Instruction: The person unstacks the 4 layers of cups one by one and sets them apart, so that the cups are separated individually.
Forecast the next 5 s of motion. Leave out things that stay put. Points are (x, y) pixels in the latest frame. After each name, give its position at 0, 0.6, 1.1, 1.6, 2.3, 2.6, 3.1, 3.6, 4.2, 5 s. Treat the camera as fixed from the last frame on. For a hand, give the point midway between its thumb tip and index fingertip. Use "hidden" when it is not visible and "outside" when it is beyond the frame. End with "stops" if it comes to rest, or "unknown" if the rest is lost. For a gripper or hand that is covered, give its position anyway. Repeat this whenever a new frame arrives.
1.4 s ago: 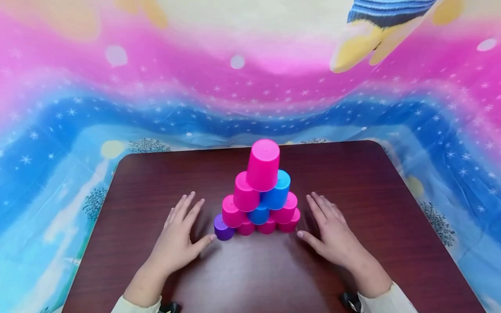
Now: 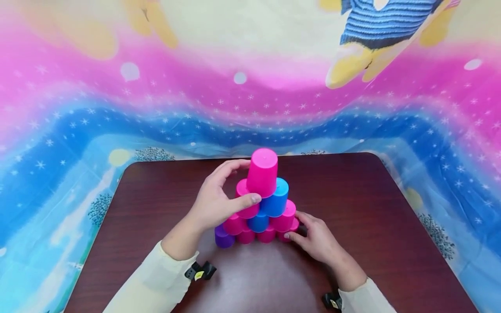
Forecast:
pink plastic cup: (262, 173) (262, 171) (248, 167) (229, 166) (203, 172) (200, 178) (195, 186) (190, 191) (189, 198) (188, 202)
left hand: (258, 180) (264, 176) (250, 172) (229, 170) (203, 176) (200, 181) (195, 189) (191, 195) (188, 201) (188, 205)

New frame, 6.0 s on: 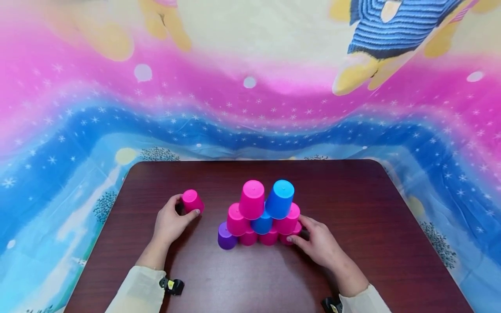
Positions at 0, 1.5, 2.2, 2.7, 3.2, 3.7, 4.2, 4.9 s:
left hand: (191, 204) (198, 188) (210, 191) (223, 195) (233, 197) (242, 200) (249, 201) (251, 205)

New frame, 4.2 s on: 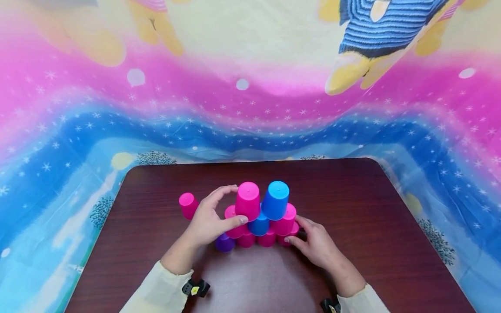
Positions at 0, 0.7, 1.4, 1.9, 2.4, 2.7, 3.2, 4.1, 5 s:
pink plastic cup: (247, 202) (248, 202) (248, 201) (245, 200) (238, 199) (233, 199) (226, 200) (213, 199) (198, 202)
left hand: (245, 203) (247, 206) (248, 205) (243, 204) (236, 202) (230, 202) (224, 203) (213, 204) (198, 207)

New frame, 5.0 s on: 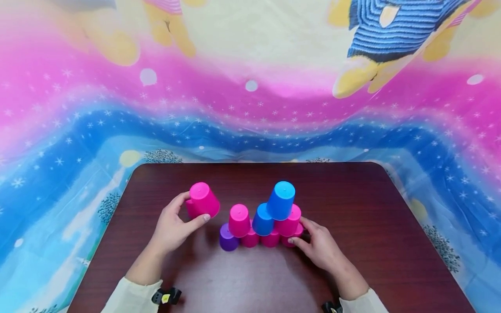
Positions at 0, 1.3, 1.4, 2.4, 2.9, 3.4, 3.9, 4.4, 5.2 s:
pink plastic cup: (204, 200) (179, 202) (177, 202) (169, 200) (168, 201) (170, 203) (173, 204) stops
left hand: (205, 205) (179, 207) (177, 206) (169, 207) (168, 208) (170, 209) (172, 210) stops

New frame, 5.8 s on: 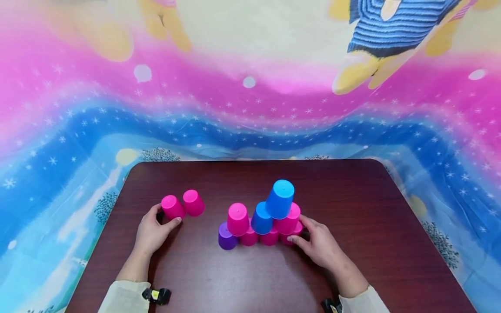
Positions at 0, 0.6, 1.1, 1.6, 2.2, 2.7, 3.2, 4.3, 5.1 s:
left hand: (173, 211) (166, 208) (166, 202) (173, 198) (187, 193) (201, 194) (212, 197) (241, 199) (256, 198)

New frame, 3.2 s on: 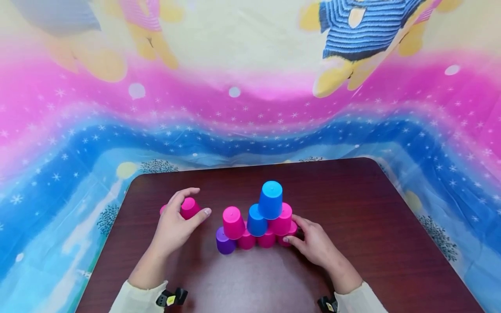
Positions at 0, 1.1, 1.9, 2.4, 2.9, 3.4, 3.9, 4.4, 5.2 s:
left hand: (206, 201) (232, 201) (246, 200) (255, 197) (264, 199) (269, 200) (271, 200) (270, 199) (261, 195)

